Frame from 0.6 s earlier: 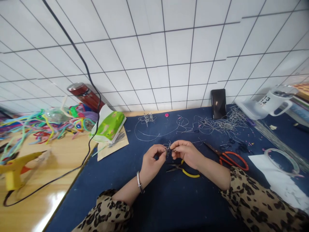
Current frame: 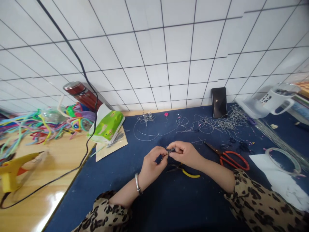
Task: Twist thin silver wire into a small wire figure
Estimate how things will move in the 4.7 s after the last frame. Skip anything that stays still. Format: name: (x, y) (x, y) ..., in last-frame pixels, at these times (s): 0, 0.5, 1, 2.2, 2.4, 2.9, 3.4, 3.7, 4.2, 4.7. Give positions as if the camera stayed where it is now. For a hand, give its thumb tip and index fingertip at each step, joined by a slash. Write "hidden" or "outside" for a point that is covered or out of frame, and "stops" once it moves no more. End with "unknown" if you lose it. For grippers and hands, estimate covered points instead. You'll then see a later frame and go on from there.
small silver wire figure: (170, 151) (169, 151) (168, 152) (168, 149) (168, 150) (168, 152) (164, 147) (166, 152) (168, 153) (168, 154)
left hand: (166, 156)/(168, 157) (168, 156)/(169, 155) (167, 156)/(169, 155) (167, 155)/(170, 155) (165, 154)/(168, 154) (162, 151)/(163, 152) (159, 153)/(162, 151) (161, 151)/(162, 152) (164, 153)/(165, 153) (168, 158)/(168, 154)
right hand: (172, 154)/(169, 150) (171, 153)/(170, 151) (171, 154)/(169, 152) (172, 154)/(172, 153) (171, 154)/(172, 153) (176, 149)/(173, 145) (183, 148)/(175, 149) (182, 148)/(177, 148) (174, 150)/(173, 150) (172, 153)/(172, 153)

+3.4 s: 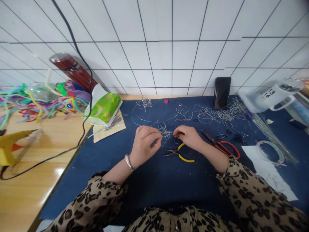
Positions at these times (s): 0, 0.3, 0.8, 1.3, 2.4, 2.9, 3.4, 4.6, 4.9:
small silver wire figure: (164, 133) (165, 137) (167, 139) (168, 140) (168, 140) (166, 143) stops
left hand: (159, 138)/(162, 137) (160, 136)/(162, 137) (163, 138)/(164, 139) (167, 144)/(167, 139) (164, 139)/(164, 135) (162, 140)/(165, 138) (161, 137)/(162, 136) (163, 137)/(164, 140) (164, 139)/(165, 141)
right hand: (181, 135)/(174, 136) (180, 135)/(176, 135) (173, 136)/(172, 136) (171, 139)/(171, 139) (173, 136)/(169, 136) (171, 140)/(166, 139) (171, 140)/(167, 140) stops

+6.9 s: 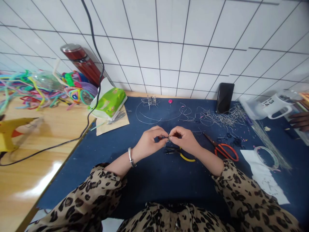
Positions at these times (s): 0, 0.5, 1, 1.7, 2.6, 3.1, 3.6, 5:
small silver wire figure: (168, 139) (168, 140) (161, 128) (164, 133) (170, 138) stops
left hand: (166, 139)/(169, 138) (164, 139)/(167, 139) (155, 130)/(158, 131) (159, 133)/(161, 134) (166, 139)/(168, 140) (165, 138)/(167, 139) stops
right hand: (172, 138)/(172, 138) (172, 139)/(168, 139) (171, 143)/(169, 145) (175, 144)/(177, 145) (174, 137)/(171, 137) (174, 135)/(168, 133) (174, 136)/(169, 134) (177, 132)/(170, 129)

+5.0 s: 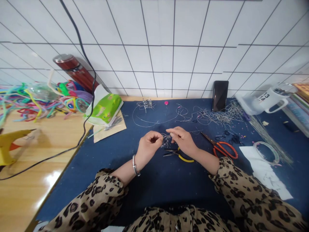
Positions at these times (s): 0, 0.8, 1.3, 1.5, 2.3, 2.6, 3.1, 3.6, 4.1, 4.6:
right hand: (172, 134)/(166, 131) (178, 126)/(173, 127) (173, 132)/(170, 129) (170, 136)/(166, 135) (170, 139)/(166, 137) stops

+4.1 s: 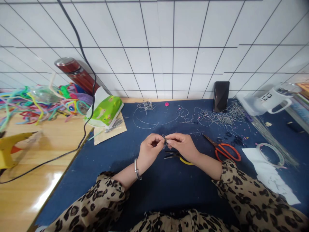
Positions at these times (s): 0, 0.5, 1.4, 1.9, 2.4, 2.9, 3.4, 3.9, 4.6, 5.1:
right hand: (168, 142)/(165, 138) (169, 141)/(166, 139) (170, 141)/(167, 142) (171, 141)/(167, 141) (171, 142)/(166, 142) (169, 143)/(165, 142) (168, 141)/(165, 139) (167, 142)/(167, 141) (168, 141)/(168, 142) (169, 143)/(168, 144)

